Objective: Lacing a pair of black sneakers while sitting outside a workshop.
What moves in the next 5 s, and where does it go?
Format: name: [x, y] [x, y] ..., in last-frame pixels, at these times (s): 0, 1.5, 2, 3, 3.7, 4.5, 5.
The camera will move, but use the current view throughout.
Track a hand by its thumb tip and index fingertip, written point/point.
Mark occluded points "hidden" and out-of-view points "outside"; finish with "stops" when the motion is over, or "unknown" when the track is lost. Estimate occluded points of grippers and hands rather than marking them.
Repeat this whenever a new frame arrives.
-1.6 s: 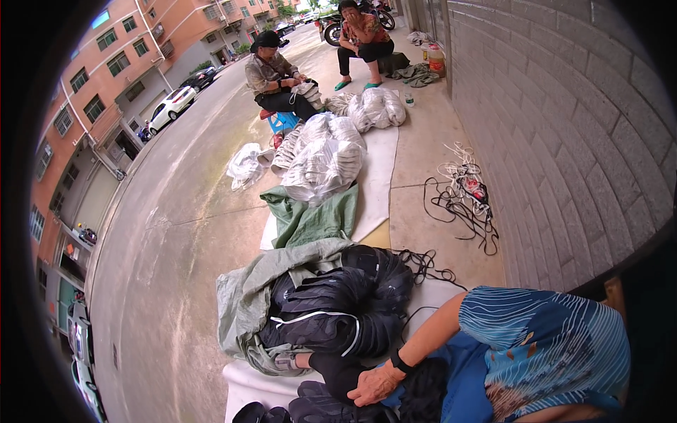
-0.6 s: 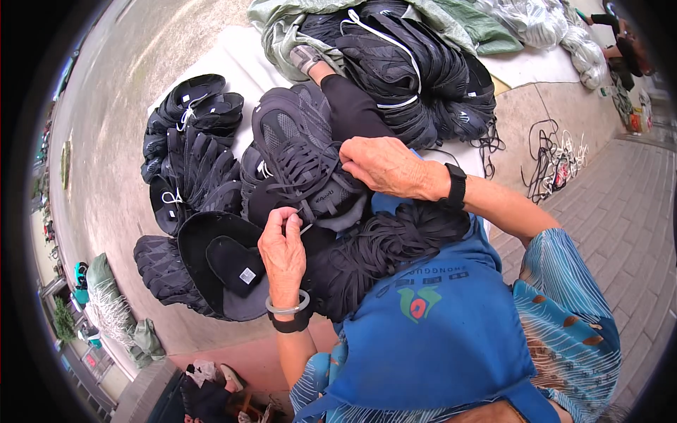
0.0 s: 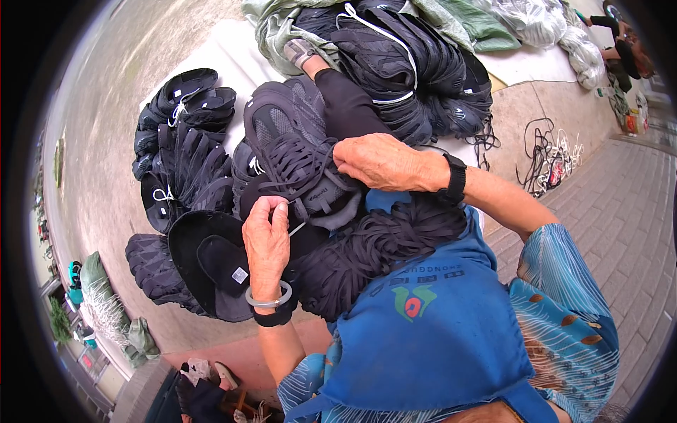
laced black sneaker upper: [297, 157] [293, 156] [296, 128] [284, 137] [291, 143] [312, 165] [289, 146]
left hand: [282, 204]/[283, 207] [286, 205]/[285, 204] [288, 200]/[285, 201] [282, 198]/[270, 190] [297, 199]/[284, 186] [229, 186]/[226, 181] [268, 131]/[248, 131]
right hand: [343, 171]/[348, 163] [346, 195]/[342, 185] [306, 181]/[311, 175] [285, 202]/[288, 192] [303, 156]/[307, 150] [354, 185]/[367, 191] [355, 183]/[370, 190]

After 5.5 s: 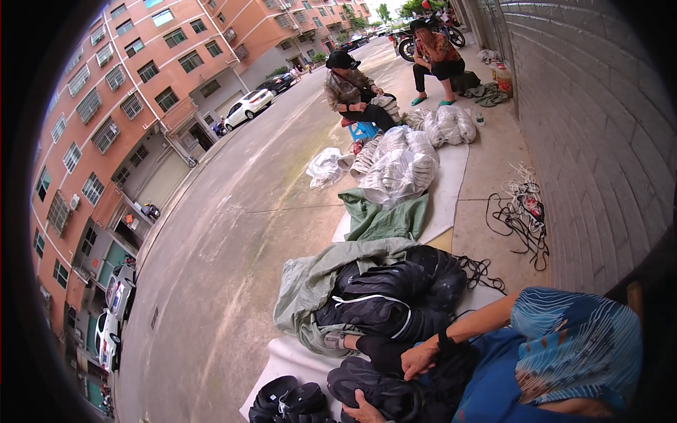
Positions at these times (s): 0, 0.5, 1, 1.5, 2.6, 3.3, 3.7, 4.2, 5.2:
left hand: [356, 393]/[345, 401] [356, 386]/[343, 400] [359, 386]/[344, 398] [357, 387]/[344, 401] [341, 400]/[335, 404] [339, 399]/[340, 397] [348, 405]/[342, 403] [375, 387]/[358, 386] [424, 362]/[388, 363]

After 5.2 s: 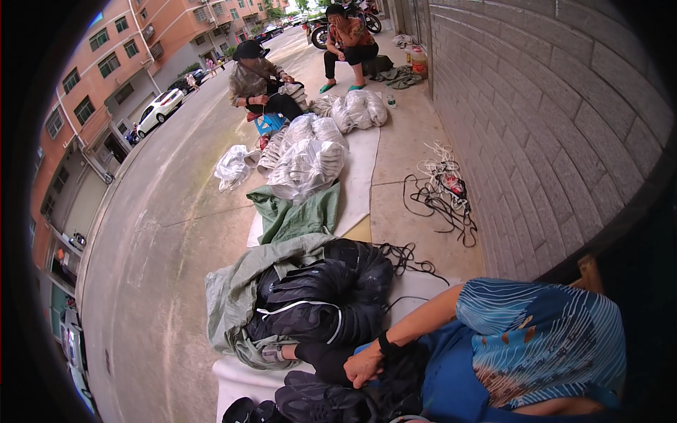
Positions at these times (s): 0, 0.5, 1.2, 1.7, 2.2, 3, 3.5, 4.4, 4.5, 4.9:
laced black sneaker upper: [322, 403] [322, 403] [322, 403] [322, 403] [322, 403] [322, 403] [322, 410] [322, 415] [323, 421] outside
left hand: [368, 389]/[329, 399] [386, 388]/[339, 407] [402, 413]/outside [372, 408]/[366, 402] [375, 416]/[373, 412] [376, 397]/[375, 395] [380, 407]/[368, 404] [349, 420]/[354, 418] outside outside
right hand: [359, 385]/[371, 381] [358, 387]/[371, 382] [358, 386]/[370, 382] [358, 385]/[370, 381] outside outside [367, 382]/[370, 381] [346, 391]/[345, 387] [346, 393]/[343, 388] [345, 415]/[339, 409]

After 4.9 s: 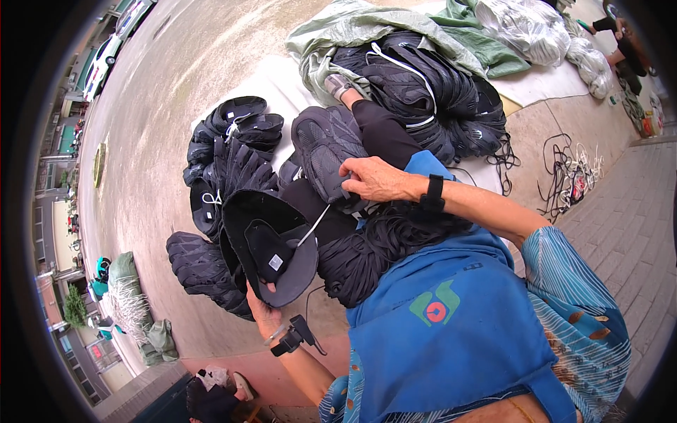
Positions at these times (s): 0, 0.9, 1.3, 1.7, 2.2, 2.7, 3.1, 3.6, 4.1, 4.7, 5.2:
laced black sneaker upper: [269, 245] [282, 210] stops
unlaced black sneaker upper: [326, 153] [331, 153] [329, 152] [330, 156] [337, 157] [336, 152] [337, 152] [338, 152] [340, 144] [342, 148] [347, 150]
left hand: [245, 275]/[255, 270] [245, 268]/[245, 262] [326, 184]/[310, 182] [329, 192]/[316, 187] [336, 185]/[322, 181] [338, 179]/[325, 176] [334, 192]/[321, 186] [306, 204]/[296, 192] [369, 208]/[351, 163] [372, 208]/[344, 165] [442, 233]/[434, 191]
right hand: [347, 188]/[346, 177] [356, 176]/[363, 155] [360, 178]/[361, 165] [369, 186]/[367, 175] [356, 195]/[355, 182] [360, 189]/[357, 176] [364, 189]/[362, 175] [367, 193]/[366, 181] [408, 250]/[404, 226] [433, 231]/[413, 216] [453, 228]/[425, 215]

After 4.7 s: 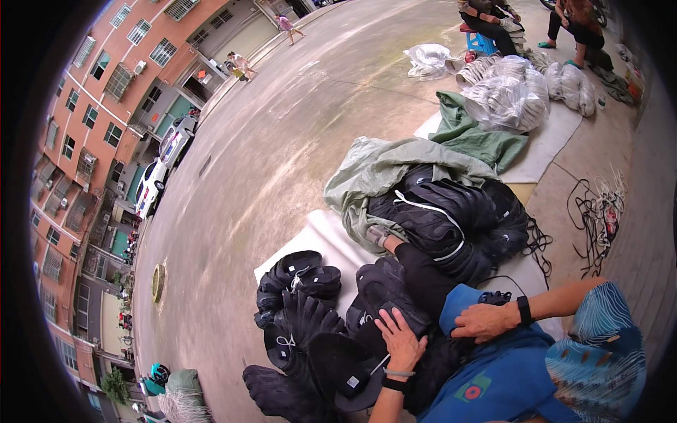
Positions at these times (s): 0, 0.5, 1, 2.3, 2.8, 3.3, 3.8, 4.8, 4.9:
black shoelace: hidden hidden [508, 287] [516, 291] [511, 285] [537, 244] [519, 209] [428, 325] [427, 316]
left hand: [425, 336]/[394, 309] [482, 341]/[469, 311] [495, 322]/[478, 292] [504, 330]/[498, 300] [503, 328]/[497, 297] [503, 328]/[499, 296] [480, 312]/[466, 298] [360, 323]/[378, 323] [344, 323]/[361, 323]
right hand: [478, 341]/[458, 335] [492, 333]/[466, 332] [515, 288]/[514, 286] [519, 295]/[516, 298] [515, 285]/[510, 289] [558, 196]/[555, 193] [528, 155]/[523, 159] [452, 322]/[453, 319] [472, 296]/[473, 294]

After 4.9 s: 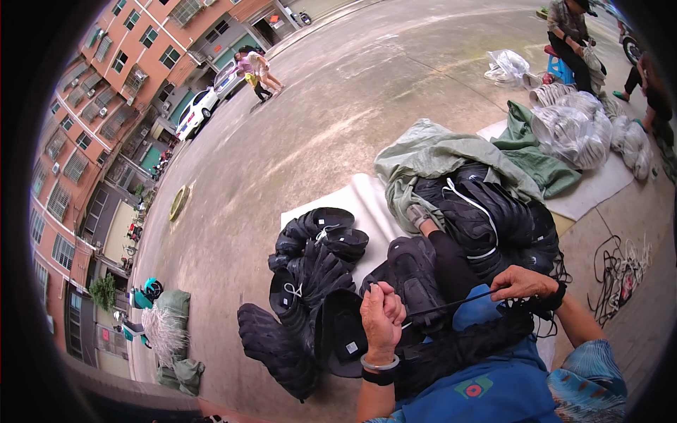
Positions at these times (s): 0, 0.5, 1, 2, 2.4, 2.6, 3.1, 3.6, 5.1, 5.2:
black shoelace: [450, 305] [476, 290] [430, 300] [396, 328] [368, 347] [380, 341] [408, 324] [428, 285] hidden hidden
left hand: [372, 286]/[388, 291] [358, 293]/[373, 298] [356, 330]/[335, 319] [374, 331]/[385, 331] [300, 354]/[311, 351] [296, 358]/[302, 356] [330, 363]/[329, 360] [396, 309]/[397, 302] [442, 315]/[403, 284] [441, 316]/[404, 285]
right hand: [494, 301]/[494, 300] [563, 237]/[563, 245] [422, 282]/[419, 284] [413, 320]/[413, 322] [433, 318]/[426, 322] [457, 290]/[451, 295] [487, 265]/[463, 240] [467, 257]/[458, 260] [438, 301]/[442, 288] [439, 300]/[443, 288]

